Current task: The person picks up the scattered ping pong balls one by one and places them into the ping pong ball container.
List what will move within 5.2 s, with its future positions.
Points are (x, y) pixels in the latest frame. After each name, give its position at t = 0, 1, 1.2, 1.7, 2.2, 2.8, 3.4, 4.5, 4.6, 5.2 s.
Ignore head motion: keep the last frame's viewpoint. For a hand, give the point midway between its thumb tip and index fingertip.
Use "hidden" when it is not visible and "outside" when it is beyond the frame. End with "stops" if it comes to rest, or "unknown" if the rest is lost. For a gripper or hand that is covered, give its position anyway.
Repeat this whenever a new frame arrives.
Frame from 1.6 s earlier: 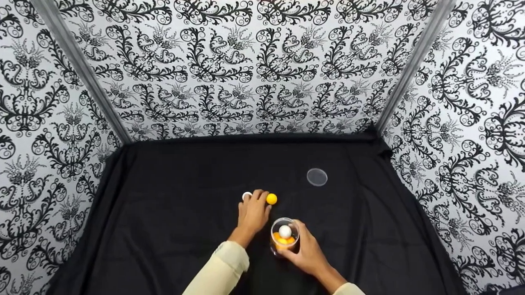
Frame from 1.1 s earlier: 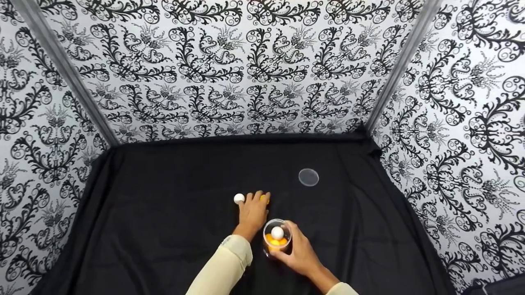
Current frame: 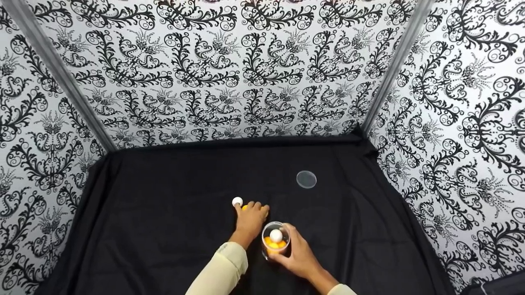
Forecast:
orange ping pong ball: (245, 208) (245, 208) (245, 208) (245, 208) (245, 208) (245, 208) (245, 208) hidden hidden (252, 222)
left hand: (267, 214) (278, 230) (279, 235) (278, 236) (279, 235) (278, 236) (275, 231) (253, 219) (253, 220) (256, 222)

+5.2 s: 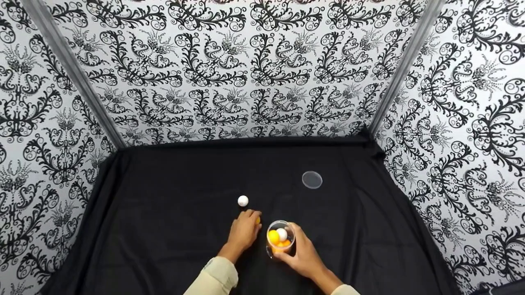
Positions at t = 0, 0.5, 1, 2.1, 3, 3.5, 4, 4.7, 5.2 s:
orange ping pong ball: (257, 220) (261, 219) (278, 232) (281, 236) (287, 239) stops
white ping pong ball: (243, 201) (243, 201) (243, 201) (243, 201) (243, 201) (243, 201) (245, 206) (247, 213) (259, 214)
left hand: (261, 221) (269, 219) (285, 231) (289, 237) (288, 236) (272, 210) (257, 203) (251, 212) (264, 213)

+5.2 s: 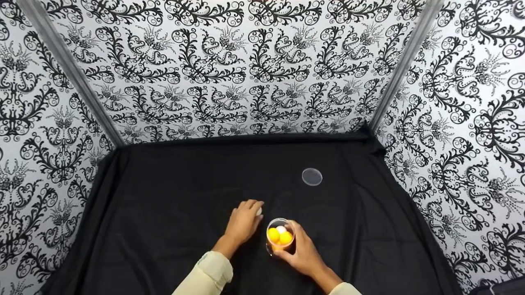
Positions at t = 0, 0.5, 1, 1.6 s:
white ping pong ball: (258, 211) (270, 221) (282, 230) (282, 231)
left hand: (264, 211) (278, 220) (287, 230) (287, 231)

